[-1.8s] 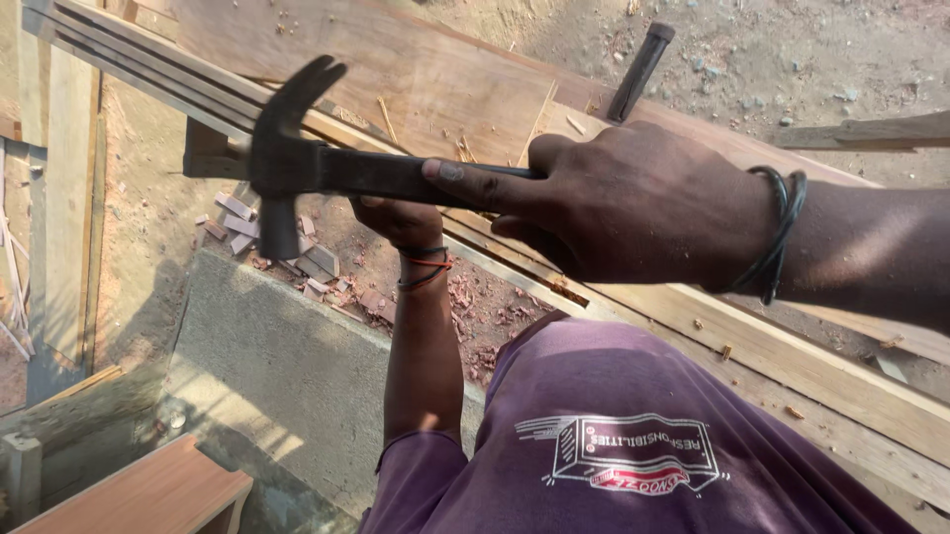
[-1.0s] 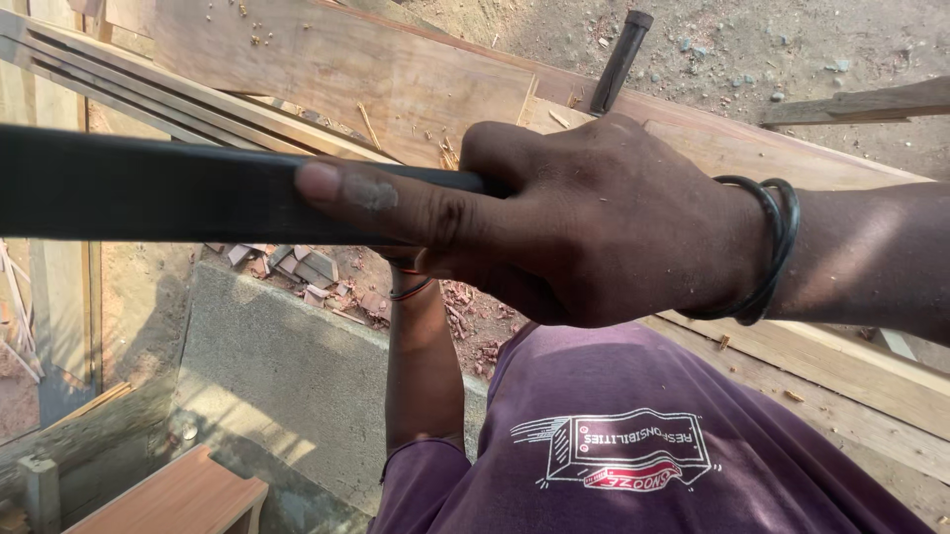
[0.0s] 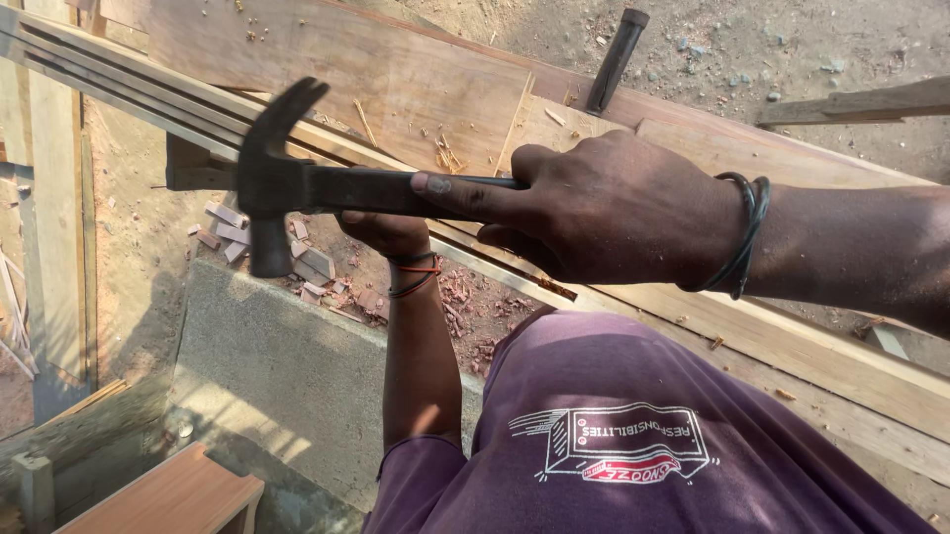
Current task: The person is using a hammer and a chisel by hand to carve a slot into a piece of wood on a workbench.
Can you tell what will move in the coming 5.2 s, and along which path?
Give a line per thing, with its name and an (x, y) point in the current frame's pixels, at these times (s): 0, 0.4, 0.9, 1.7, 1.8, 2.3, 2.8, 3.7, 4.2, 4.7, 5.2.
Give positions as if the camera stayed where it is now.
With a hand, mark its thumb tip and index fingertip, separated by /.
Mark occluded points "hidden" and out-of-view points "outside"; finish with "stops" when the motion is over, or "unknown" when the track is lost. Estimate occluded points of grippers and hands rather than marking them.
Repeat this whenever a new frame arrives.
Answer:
black claw hammer: (364, 190) (373, 191) (347, 187) (671, 151) (678, 160) (659, 167) (659, 162) (662, 153) (676, 146) stops
wooden-handled chisel: hidden (370, 217) (367, 218) (360, 219) (358, 221) (432, 232) (366, 204) (337, 163) (357, 199) (314, 202) (313, 202)
left hand: (345, 213)/(369, 177) (351, 212)/(368, 175) (346, 212)/(376, 173) (378, 242)/(391, 201) (352, 241)/(374, 200) (417, 252)/(437, 215) (359, 224)/(395, 190) (296, 161)/(340, 151) (290, 193)/(348, 181) (277, 219)/(323, 182) (275, 220)/(316, 181)
right hand: (488, 258)/(418, 182) (493, 252)/(431, 181) (478, 255)/(408, 180) (690, 219)/(705, 154) (694, 223)/(707, 159) (681, 221)/(686, 163) (676, 219)/(687, 159) (689, 211)/(700, 154) (720, 197)/(724, 150) stops

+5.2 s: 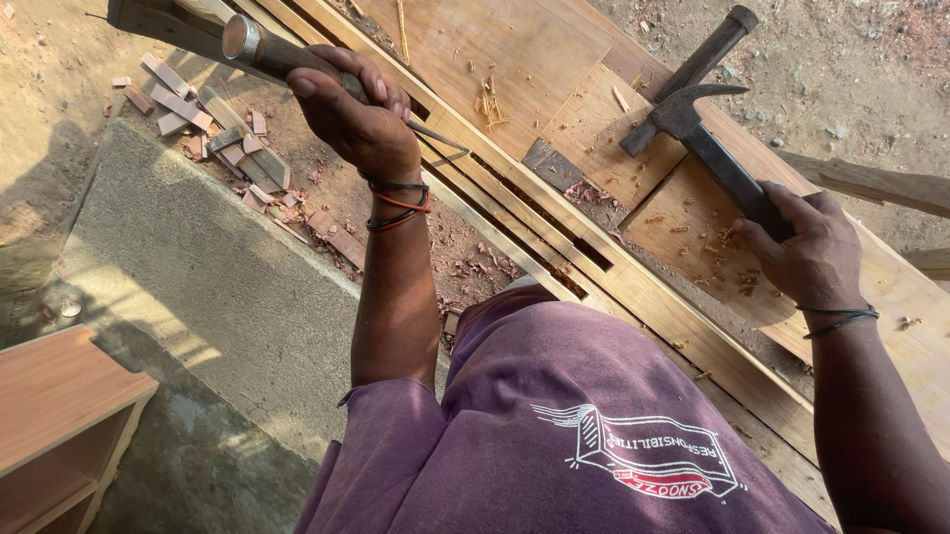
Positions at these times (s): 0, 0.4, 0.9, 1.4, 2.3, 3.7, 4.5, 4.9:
black claw hammer: (721, 163) (722, 164) (710, 154) outside (486, 120) (458, 118) (547, 89) (619, 102)
wooden-handled chisel: (341, 85) (342, 86) (378, 92) (400, 100) hidden hidden (498, 191) (360, 53)
left hand: (292, 89)/(351, 60) (294, 94)/(351, 63) (366, 116)/(397, 72) (395, 121)/(422, 88) (408, 120)/(449, 94) (468, 106)/(453, 102) (506, 195)/(508, 161) (295, 34)/(358, 39)
right hand: (738, 228)/(764, 193) (741, 229)/(766, 192) (727, 215)/(750, 168) (606, 221)/(619, 22) (609, 243)/(547, 131) (606, 272)/(589, 162) (638, 241)/(638, 136) (673, 238)/(688, 134)

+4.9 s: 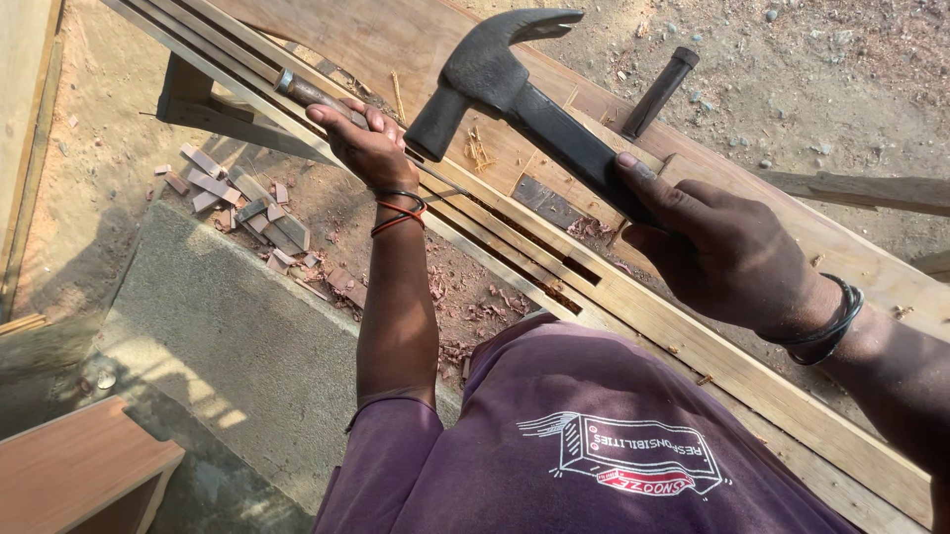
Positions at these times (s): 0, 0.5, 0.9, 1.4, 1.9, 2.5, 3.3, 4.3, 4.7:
black claw hammer: (564, 139) (604, 126) (617, 127) (628, 130) (624, 134) (615, 143) (359, 87) (407, 156) (375, 144)
wooden-handled chisel: (361, 123) (373, 137) (342, 130) (344, 133) (345, 132) (345, 137) (373, 155) hidden hidden
left hand: (307, 114)/(359, 113) (311, 122)/(373, 122) (297, 125)/(353, 113) (303, 134)/(361, 119) (305, 137)/(361, 121) (312, 145)/(364, 117) (362, 174)/(395, 143) (382, 177)/(391, 139) (383, 185)/(370, 131)
right hand: (631, 247)/(620, 158) (656, 234)/(660, 155) (666, 233)/(671, 156) (668, 233)/(677, 158) (667, 234)/(672, 160) (657, 235)/(659, 164) (530, 234)/(483, 93) (533, 237)/(457, 147) (540, 254)/(467, 162)

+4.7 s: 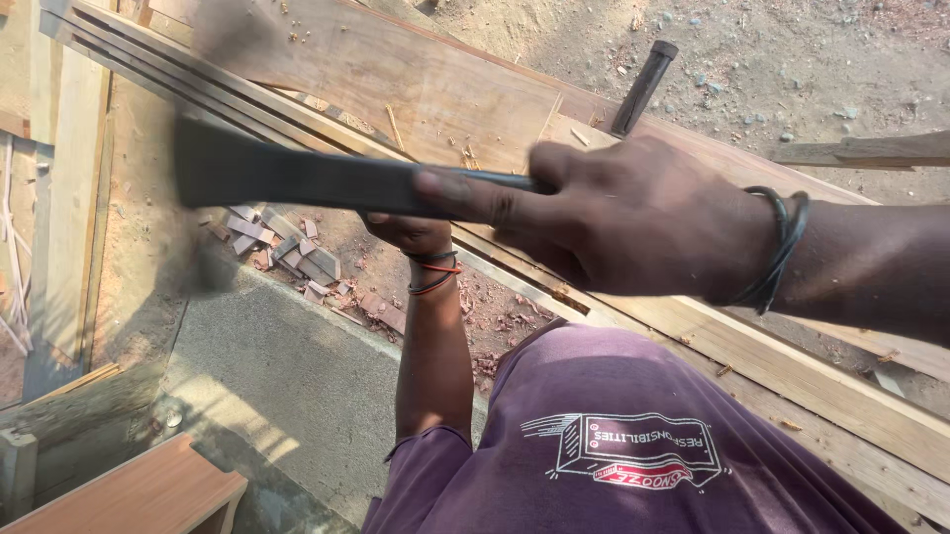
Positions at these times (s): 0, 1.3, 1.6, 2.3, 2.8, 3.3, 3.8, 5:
black claw hammer: (341, 182) (395, 181) (361, 178) (438, 179) (579, 125) (603, 269) (590, 270) (592, 270)
wooden-handled chisel: hidden hidden hidden (396, 201) (384, 192) (367, 206) (355, 172) (334, 172)
left hand: (381, 212)/(364, 163) (383, 205)/(398, 170) (420, 183)/(390, 177) (398, 200)/(415, 178) (380, 213)/(404, 186) (382, 200)/(397, 189) (301, 163)/(347, 157) (295, 183)/(347, 163)
right hand: (515, 258)/(424, 185) (522, 247)/(451, 187) (514, 266)/(455, 188) (547, 256)/(501, 193) (653, 233)/(646, 145) (666, 326)/(640, 284) (651, 328)/(628, 288) (646, 327)/(625, 277)

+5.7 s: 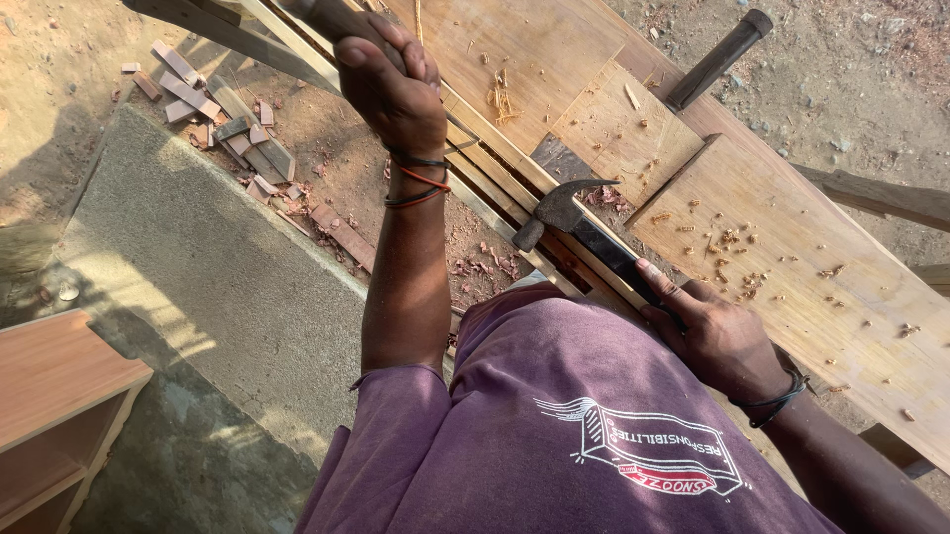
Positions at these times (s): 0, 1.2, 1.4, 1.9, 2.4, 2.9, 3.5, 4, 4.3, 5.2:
black claw hammer: (606, 249) (381, 40) (487, 91) (426, 18) (415, 24) (484, 98) (505, 97) (566, 134) (696, 156) (607, 253)
wooden-handled chisel: (374, 49) hidden hidden hidden hidden hidden hidden (465, 143) (422, 73) (392, 62)
left hand: (341, 59)/(396, 38) (431, 111)/(451, 76) (429, 107)/(464, 84) (476, 115)/(437, 79) (448, 98)/(456, 73) (457, 106)/(471, 101) (465, 104)/(453, 71) (476, 157)/(490, 139) (409, 91)/(446, 68) (332, 32)/(399, 44)
right hand: (648, 319)/(641, 266) (641, 272)/(641, 140) (611, 238)/(604, 123) (642, 273)/(691, 166) (635, 257)/(631, 140) (617, 243)/(594, 153) (626, 246)/(615, 149) (636, 255)/(642, 153) (708, 267)/(752, 200) (649, 320)/(649, 263)

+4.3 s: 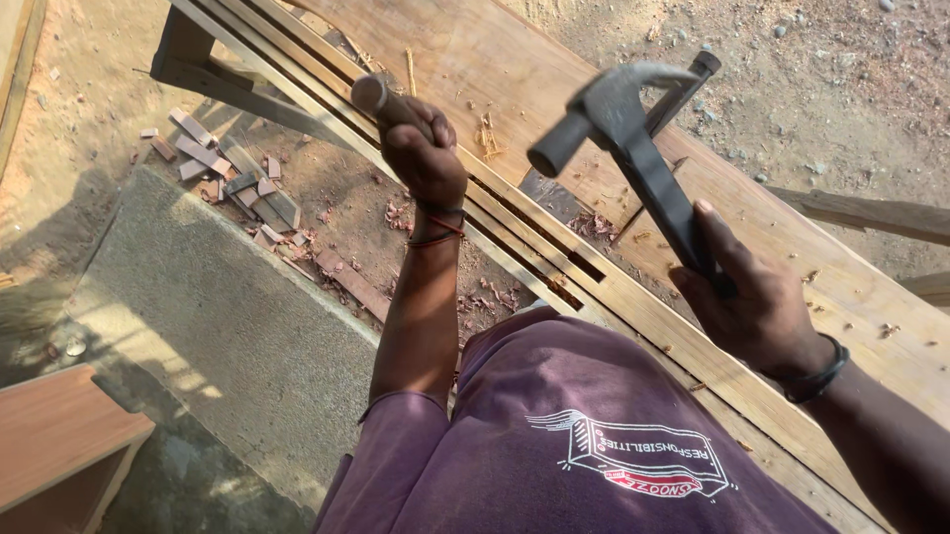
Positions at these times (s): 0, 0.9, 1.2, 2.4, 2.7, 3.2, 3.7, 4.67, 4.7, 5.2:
black claw hammer: (653, 178) (590, 274) (590, 273) (588, 272) (586, 272) (587, 272) (577, 123) outside outside outside
wooden-handled chisel: (407, 122) (381, 114) (349, 104) (360, 98) (374, 91) (360, 112) (379, 119) (377, 138) (378, 140) hidden
left hand: (396, 138)/(428, 117) (326, 92)/(387, 99) (300, 102)/(360, 86) (319, 97)/(379, 85) (330, 80)/(391, 77) (339, 124)/(380, 102) (372, 138)/(402, 106) (390, 153)/(424, 125) (392, 154)/(424, 124) (388, 169)/(417, 113)
right hand: (677, 277)/(705, 213) (636, 334)/(630, 280) (632, 332)/(626, 278) (633, 333)/(626, 279) (630, 333)/(623, 279) (631, 334)/(624, 278) (639, 228)/(635, 145) (523, 226)/(505, 37) (520, 224)/(494, 43) (532, 230)/(514, 74)

